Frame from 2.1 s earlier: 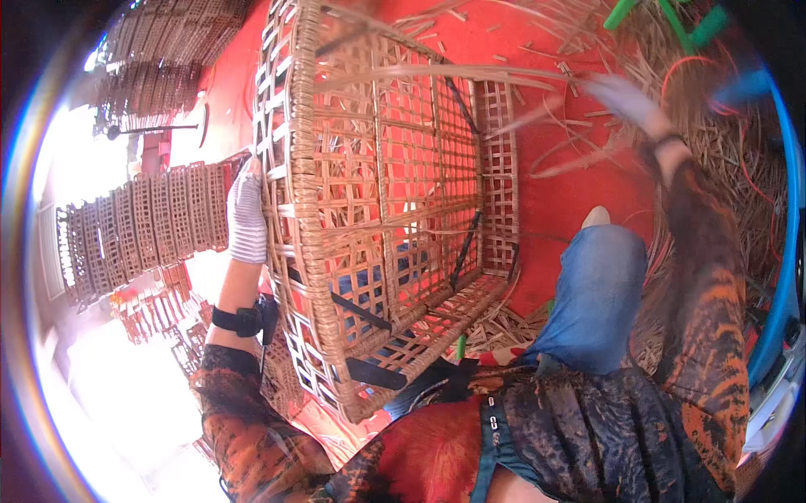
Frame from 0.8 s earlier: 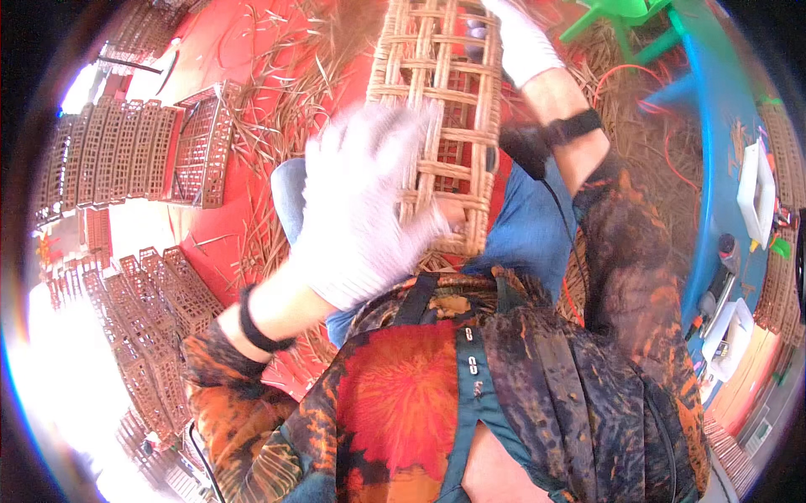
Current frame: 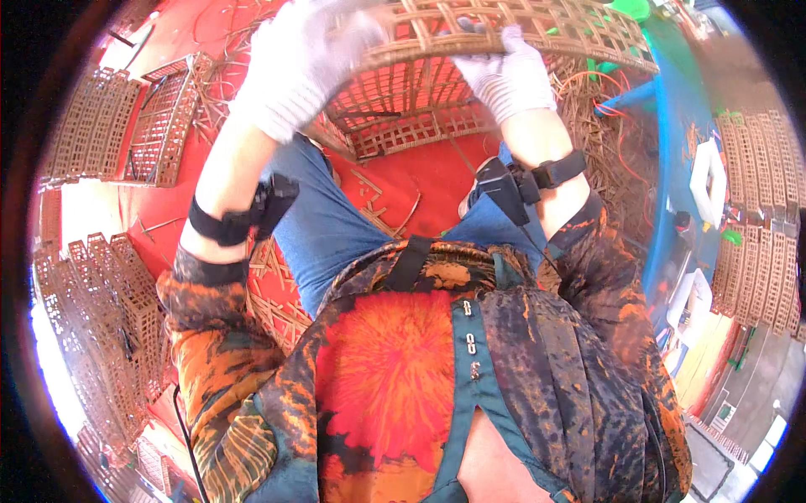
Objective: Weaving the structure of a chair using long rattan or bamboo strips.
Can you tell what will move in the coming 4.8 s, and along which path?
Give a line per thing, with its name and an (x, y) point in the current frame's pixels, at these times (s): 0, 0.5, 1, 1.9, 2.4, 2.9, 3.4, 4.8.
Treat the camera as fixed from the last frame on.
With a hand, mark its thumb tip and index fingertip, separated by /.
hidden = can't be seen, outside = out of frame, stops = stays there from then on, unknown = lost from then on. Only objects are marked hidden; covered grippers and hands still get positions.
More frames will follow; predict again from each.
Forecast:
woven rattan chair frame: (435, 69) (427, 72) (429, 58) (436, 25) (431, 12) (443, 21) stops
long rattan strip: hidden hidden hidden (411, 5) (418, 8) (438, 42) (468, 70) (408, 42)
left hand: (368, 35)/(374, 7) (390, 10)/outside outside outside outside (429, 2)/(437, 9) (463, 34)/(469, 46) (411, 1)/(415, 9)
right hand: (513, 28)/(492, 21) (540, 45)/(524, 48) (554, 129)/(543, 130) (484, 29)/(483, 35) outside/(423, 2) (446, 75)/(447, 86) outside (429, 43)/(426, 39)

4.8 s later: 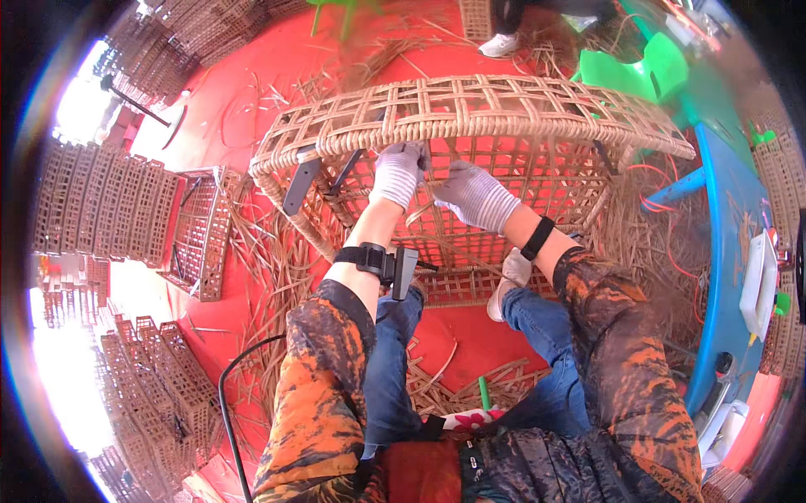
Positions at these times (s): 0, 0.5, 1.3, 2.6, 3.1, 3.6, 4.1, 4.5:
long rattan strip: (422, 207) (428, 187) (430, 189) (425, 203) (412, 180) hidden hidden hidden
left hand: (416, 142)/(422, 155) (423, 139)/(417, 144) (422, 114)/(419, 123) (400, 118)/(400, 110) (379, 129)/(369, 123) (416, 129)/(416, 121) (407, 126)/(410, 115) (418, 116)/(427, 116)
right hand: (447, 201)/(443, 196) (436, 214)/(437, 211) (473, 161)/(472, 159) (419, 132)/(421, 122) (418, 121)/(421, 115) (409, 115)/(423, 111) (423, 125)/(419, 111) (433, 129)/(434, 131)

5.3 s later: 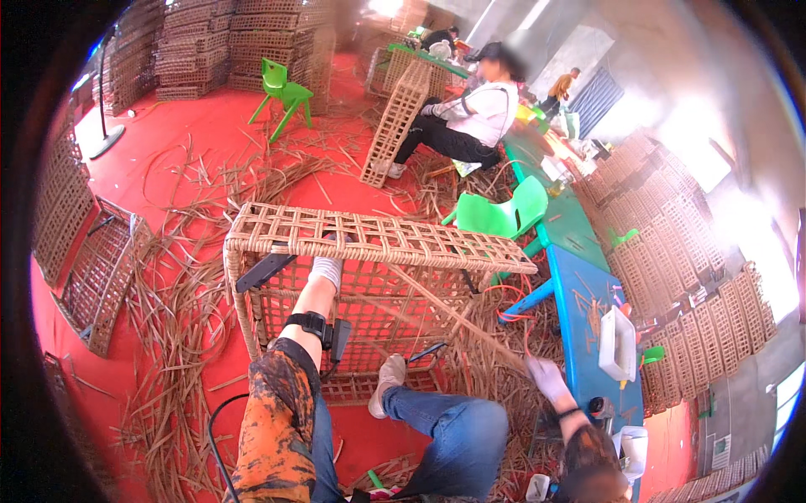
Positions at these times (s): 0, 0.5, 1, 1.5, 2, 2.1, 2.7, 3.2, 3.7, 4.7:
long rattan strip: (453, 314) (435, 300) (412, 303) (381, 306) (337, 311) (337, 305) (357, 329) (394, 336) (482, 418) (403, 385)
left hand: (345, 241)/(342, 240) (346, 235)/(343, 229) (350, 238)/(347, 224) (347, 239)/(345, 227) (339, 242)/(336, 233) (334, 241)/(332, 236) (333, 251)/(333, 249) (338, 248)/(334, 246) (345, 245)/(347, 242) (345, 234)/(339, 234)
right hand: (526, 367)/(528, 373) (535, 471)/(543, 470) (377, 260)/(381, 250) (372, 248)/(371, 238) (346, 334)/(348, 328) (359, 314)/(359, 307) (354, 249)/(352, 245) (438, 424)/(449, 423) (579, 432)/(579, 428) (361, 277)/(362, 277)

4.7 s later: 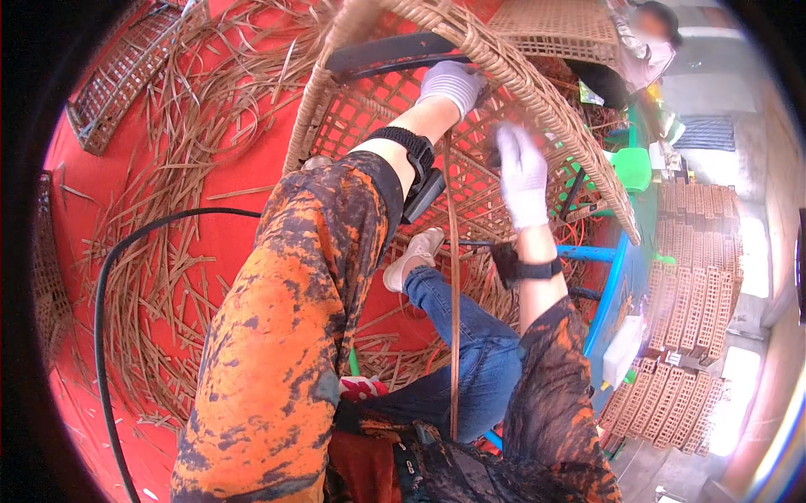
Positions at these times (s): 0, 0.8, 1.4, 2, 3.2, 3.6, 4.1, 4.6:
long rattan strip: (453, 277) (469, 279) (443, 275) hidden (437, 194) (446, 196) (505, 227) (490, 335)
left hand: (483, 79)/(470, 75) (483, 79)/(472, 80) (484, 88)/(472, 85) (472, 87)/(452, 99) (462, 89)/(453, 107) (458, 89)/(449, 110) (472, 84)/(458, 90) (473, 82)/(463, 86)
right hand: (497, 135)/(492, 137) (504, 125)/(501, 114) (386, 425)/(391, 412) (492, 104)/(483, 110) (506, 125)/(497, 121) (477, 109)/(469, 112) (520, 309)/(525, 316) outside/(498, 495)

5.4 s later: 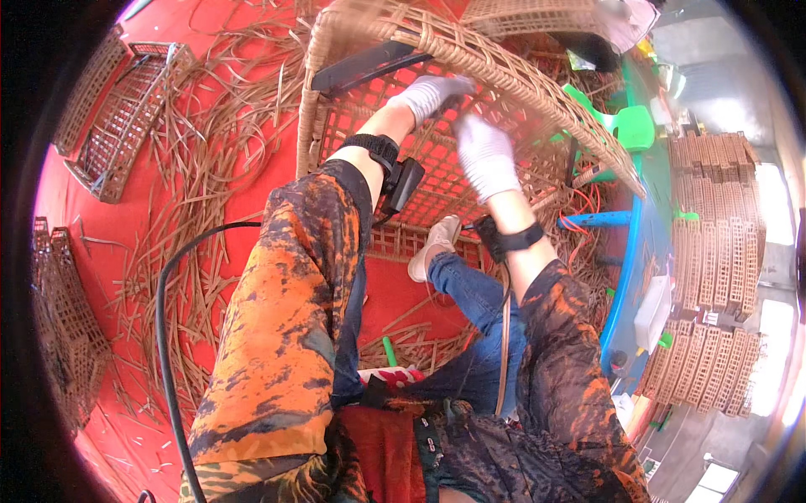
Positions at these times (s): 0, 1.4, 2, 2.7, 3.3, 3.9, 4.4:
long rattan strip: (506, 333) (433, 263) (442, 266) (453, 270) (527, 260) (472, 298) (496, 334)
left hand: (465, 87)/(465, 90) (450, 99)/(442, 95) (443, 118)/(438, 114) (440, 117)/(437, 110) (449, 89)/(446, 89) (442, 100)/(445, 98) (443, 108)/(438, 103)
right hand: (458, 130)/(461, 127) (414, 394)/(421, 386) (461, 105)/(455, 103) (436, 389)/(434, 387) (571, 394)/(573, 394) (514, 171)/(526, 151) (413, 164)/(419, 157)

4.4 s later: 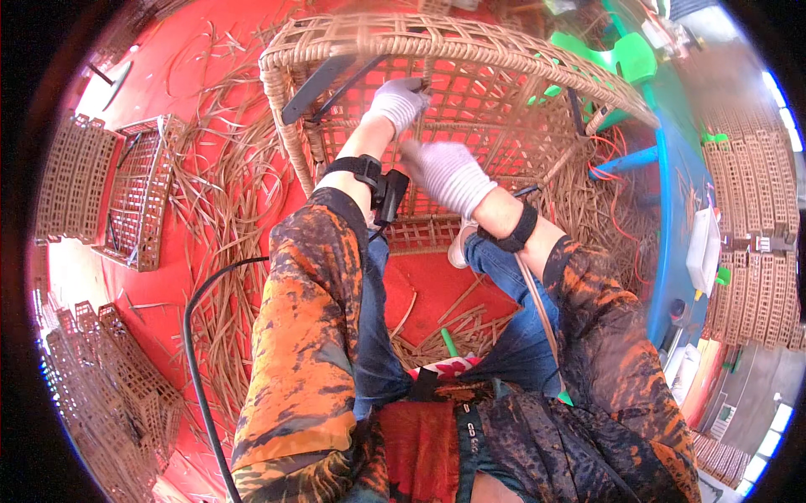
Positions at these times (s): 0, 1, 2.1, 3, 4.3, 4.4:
long rattan strip: (539, 308) (446, 225) (482, 159) (473, 275) (485, 262) (494, 263)
left hand: (428, 95)/(423, 91) (431, 94)/(419, 96) (423, 102)/(422, 110) (414, 101)/(409, 99) (421, 107)/(412, 111) (420, 107)/(410, 112)
right hand: (412, 160)/(416, 151) (459, 343)/(458, 331) (439, 104)/(436, 96) (594, 287)/(588, 275) (531, 381)/(529, 376) (539, 384)/(537, 379)

